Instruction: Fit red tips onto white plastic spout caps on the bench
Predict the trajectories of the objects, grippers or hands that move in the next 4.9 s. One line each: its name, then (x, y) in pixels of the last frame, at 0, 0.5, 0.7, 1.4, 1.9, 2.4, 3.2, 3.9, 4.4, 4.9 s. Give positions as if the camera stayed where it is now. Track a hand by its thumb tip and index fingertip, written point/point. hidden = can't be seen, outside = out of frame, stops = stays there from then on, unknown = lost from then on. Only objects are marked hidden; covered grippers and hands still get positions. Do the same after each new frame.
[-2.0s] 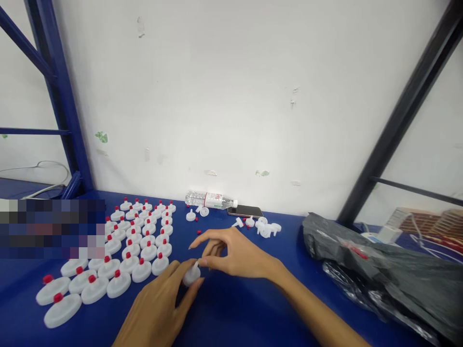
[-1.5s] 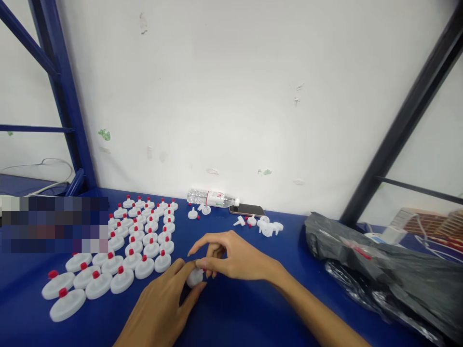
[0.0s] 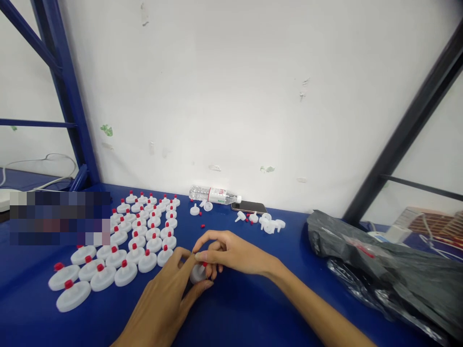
white plastic spout cap: (198, 273) (200, 276) (204, 279) (197, 274) (194, 278) (191, 285) (171, 288) (167, 283) (161, 287) (161, 287)
white plastic spout cap: (195, 210) (195, 210) (195, 210) (195, 210) (195, 210) (195, 210) (195, 210) (195, 209) (149, 250) (143, 243)
small red tip: (205, 263) (205, 269) (202, 269) (191, 266) (182, 264) hidden hidden (168, 274) (162, 276) (162, 276)
left hand: (202, 275)/(205, 271) (204, 272)/(205, 270) (201, 269)/(204, 273) (188, 284)/(186, 287) (187, 268)/(193, 270) (195, 268)/(194, 282) (169, 272)/(173, 287) (164, 275)/(173, 272) (164, 245)/(161, 250) (150, 241)/(145, 252)
right hand: (196, 258)/(194, 256) (192, 266)/(193, 258) (201, 252)/(199, 251) (200, 272)/(199, 262) (191, 289)/(191, 274) (189, 297)/(191, 283) (209, 207)/(207, 207) (196, 204)/(193, 203) (155, 208)/(161, 213) (187, 208)/(192, 203)

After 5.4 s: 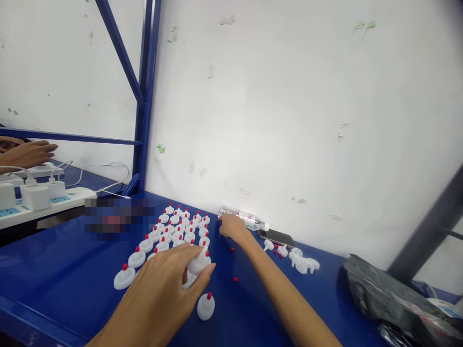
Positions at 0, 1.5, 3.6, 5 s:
white plastic spout cap: (198, 262) (203, 266) (234, 320) (245, 310)
left hand: (207, 261)/(194, 280) (210, 265)/(203, 275) (231, 311)/(232, 302) (249, 315)/(248, 311)
right hand: (219, 227)/(222, 222) (222, 220)/(225, 217) (266, 270)/(260, 269) outside

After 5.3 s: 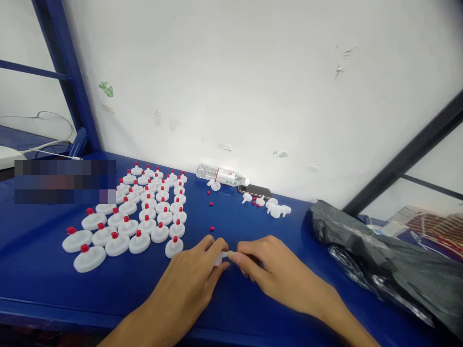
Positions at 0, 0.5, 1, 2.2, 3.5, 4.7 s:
white plastic spout cap: (220, 257) (222, 260) (215, 254) (193, 197) stops
white plastic spout cap: (216, 185) (216, 185) (216, 185) hidden (223, 248) (219, 252)
left hand: (221, 259)/(226, 260) (223, 264)/(229, 254) (222, 259)/(214, 218) (213, 255)/(218, 263) (223, 250)/(228, 247) (220, 256)/(221, 250)
right hand: (232, 252)/(247, 276) (226, 250)/(239, 273) (223, 249)/(236, 266) (194, 172)/(209, 186) (228, 264)/(226, 247) (219, 242)/(222, 245)

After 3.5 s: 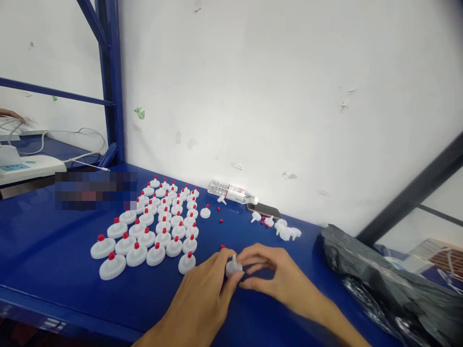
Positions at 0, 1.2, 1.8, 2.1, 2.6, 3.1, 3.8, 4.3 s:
white plastic spout cap: (233, 267) (229, 271) (229, 276) (232, 266) (219, 241) (209, 234) stops
white plastic spout cap: (256, 216) (256, 216) (256, 216) (256, 216) (256, 216) (256, 216) (251, 221) (233, 273)
small red tip: (222, 246) hidden hidden (229, 257) (222, 233) (211, 226) stops
left hand: (236, 269)/(239, 266) (231, 275)/(232, 268) (230, 276)/(226, 279) (228, 275)/(226, 260) (225, 270)/(228, 267) (225, 270)/(230, 272) (226, 272)/(232, 272) (229, 266)/(235, 255)
right hand: (241, 284)/(239, 266) (233, 259)/(235, 263) (229, 272)/(234, 271) (226, 262)/(230, 262) (226, 256)/(221, 228) (236, 233)/(228, 228) (254, 219)/(251, 217) (230, 254)/(230, 258)

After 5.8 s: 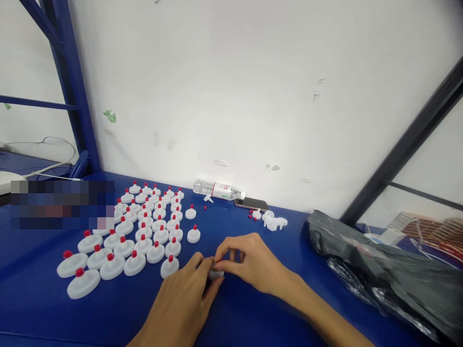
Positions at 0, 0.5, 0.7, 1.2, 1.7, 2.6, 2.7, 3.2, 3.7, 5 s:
white plastic spout cap: (216, 273) (222, 229) (205, 225) (197, 223) stops
white plastic spout cap: (208, 198) (208, 198) (208, 198) (208, 198) (208, 198) (225, 231) (224, 253) (218, 269) stops
small red tip: (214, 263) (221, 223) (204, 218) (198, 216) stops
small red tip: (205, 208) (205, 208) (205, 208) (205, 208) (205, 208) (205, 208) (205, 208) (205, 208) hidden (215, 258)
left hand: (212, 273)/(213, 276) (213, 270)/(215, 253) (210, 270)/(214, 254) (211, 271)/(216, 255) (211, 270)/(217, 256) (213, 262)/(209, 241) (215, 264)/(219, 252) (212, 272)/(218, 264) (210, 273)/(218, 265) (210, 269)/(218, 259)
right hand: (214, 268)/(213, 266) (218, 221)/(222, 225) (199, 215)/(206, 219) (212, 198)/(204, 195) (214, 202)/(212, 197) (226, 234)/(227, 231) (228, 258)/(226, 254) (230, 211)/(228, 216) (203, 207)/(206, 210) (211, 265)/(213, 259)

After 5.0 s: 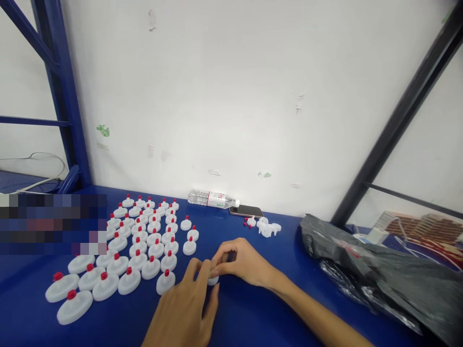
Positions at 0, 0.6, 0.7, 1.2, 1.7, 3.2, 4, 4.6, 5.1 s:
white plastic spout cap: (213, 279) (201, 266) (200, 265) (200, 261) (195, 254) stops
white plastic spout cap: hidden hidden hidden hidden hidden hidden hidden (264, 227) (244, 235)
small red tip: (212, 269) hidden hidden hidden (196, 244) stops
left hand: (207, 281)/(215, 270) (200, 282)/(206, 259) (201, 283)/(206, 261) (203, 285)/(205, 261) (202, 286)/(206, 275) (197, 285)/(201, 305) (199, 284)/(200, 304) (203, 285)/(204, 306) (206, 283)/(208, 296)
right hand: (207, 276)/(210, 271) (205, 278)/(207, 269) (205, 277)/(206, 266) (203, 269)/(201, 258) (205, 267)/(198, 246) (213, 263)/(208, 284) (230, 235)/(221, 251) (260, 222)/(261, 223) (243, 227)/(244, 237)

